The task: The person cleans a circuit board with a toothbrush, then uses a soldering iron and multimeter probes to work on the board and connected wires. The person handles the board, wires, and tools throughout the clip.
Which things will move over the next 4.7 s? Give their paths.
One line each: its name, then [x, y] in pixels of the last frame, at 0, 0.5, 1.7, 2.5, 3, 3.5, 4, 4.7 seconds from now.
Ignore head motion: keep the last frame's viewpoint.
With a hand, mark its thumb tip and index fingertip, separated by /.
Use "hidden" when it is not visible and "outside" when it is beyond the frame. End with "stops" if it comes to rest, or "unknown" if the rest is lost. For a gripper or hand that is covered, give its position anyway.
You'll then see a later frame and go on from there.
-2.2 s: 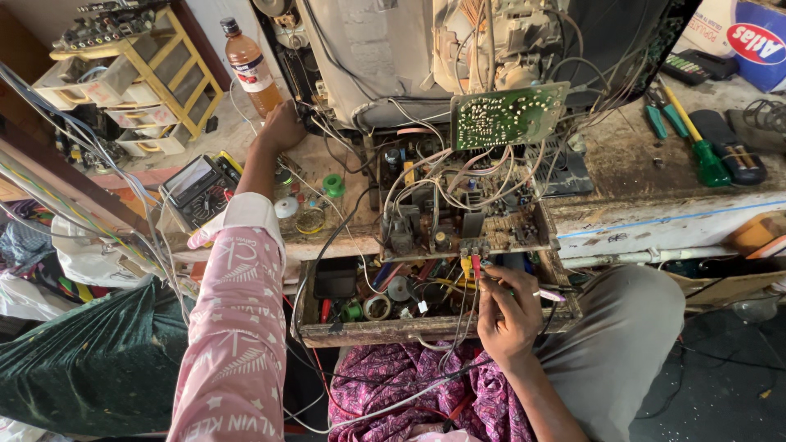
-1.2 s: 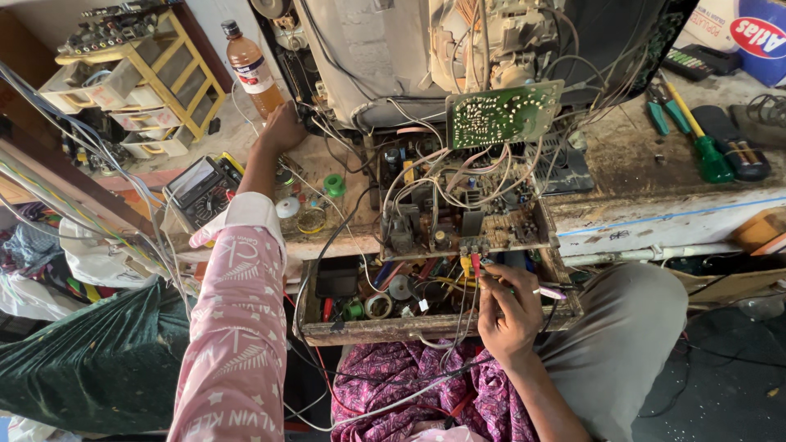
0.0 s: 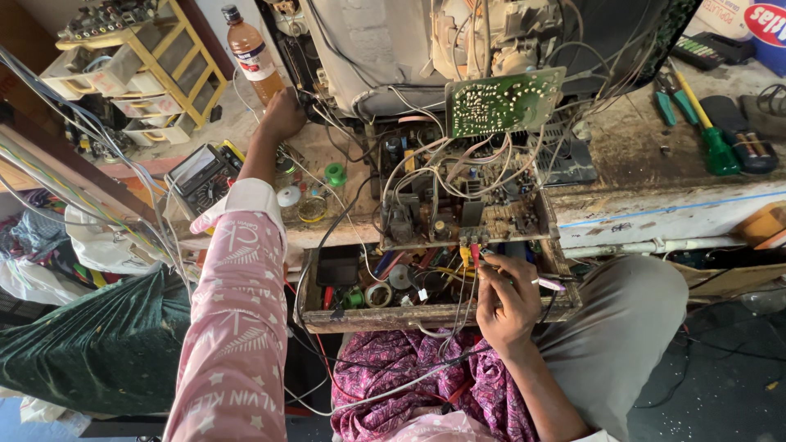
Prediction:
left hand: [307, 100]/[304, 97] [307, 99]/[306, 98] [306, 99]/[303, 97] [304, 91]/[302, 84] [202, 21]/[195, 16] outside/[99, 16] [410, 301]/[415, 298] [396, 397]/[400, 408]
right hand: [483, 271]/[482, 264] [485, 272]/[482, 264] [485, 272]/[485, 266] [486, 274]/[484, 271] [485, 274]/[483, 268] [481, 273]/[477, 267] [469, 275]/[467, 269] [554, 322]/[550, 326]

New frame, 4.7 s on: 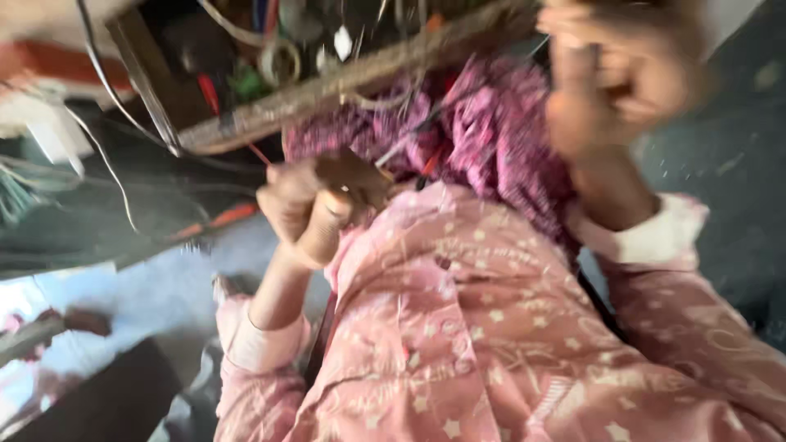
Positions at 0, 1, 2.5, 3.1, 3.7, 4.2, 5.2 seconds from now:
pink patterned cloth: [454, 129] [454, 129] [534, 202] [293, 196] [554, 143] [519, 135] [536, 149]
green solder spool: outside outside outside outside outside outside [255, 71]
red multimeter probe with lead: [432, 160] [442, 134] [436, 117] stops
left hand: [352, 201]/[365, 205] [398, 194]/[403, 136] [377, 291]/[380, 215] [391, 238]/[382, 159] [282, 148]/[281, 90] outside [94, 0]/outside
right hand: [573, 21]/[565, 31] [466, 136]/[463, 118] outside [470, 166]/[474, 131] [568, 158]/[581, 113] [570, 147]/[586, 84] [592, 149]/[597, 103]

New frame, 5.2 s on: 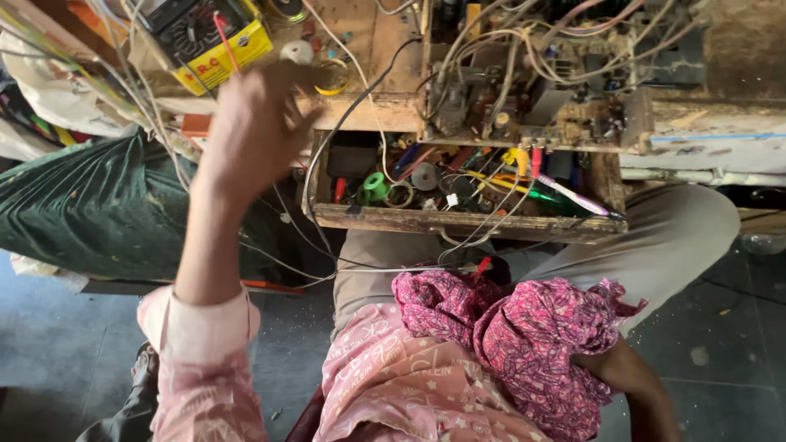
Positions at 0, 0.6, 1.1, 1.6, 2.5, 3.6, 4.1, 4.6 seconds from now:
pink patterned cloth: [522, 338] [520, 341] [520, 343] [524, 332] [558, 324] stops
small white round lid: [296, 53] [298, 48] hidden hidden [523, 314] [705, 277] hidden hidden
yellow flux tin: [329, 77] [329, 77] [331, 78] [464, 138] [749, 268] outside stops
left hand: [319, 120]/[315, 86] [298, 67]/[295, 27] [312, 70]/[294, 61] [315, 101]/[291, 66] [549, 347]/[557, 318] [597, 325]/[609, 243] [553, 347]/[569, 334] [560, 370]/[566, 360]
right hand: [569, 356]/[575, 320] [569, 360]/[572, 321] [565, 362]/[573, 324] [590, 341]/[617, 300] [717, 289]/[746, 252] [682, 292]/[683, 273] outside outside

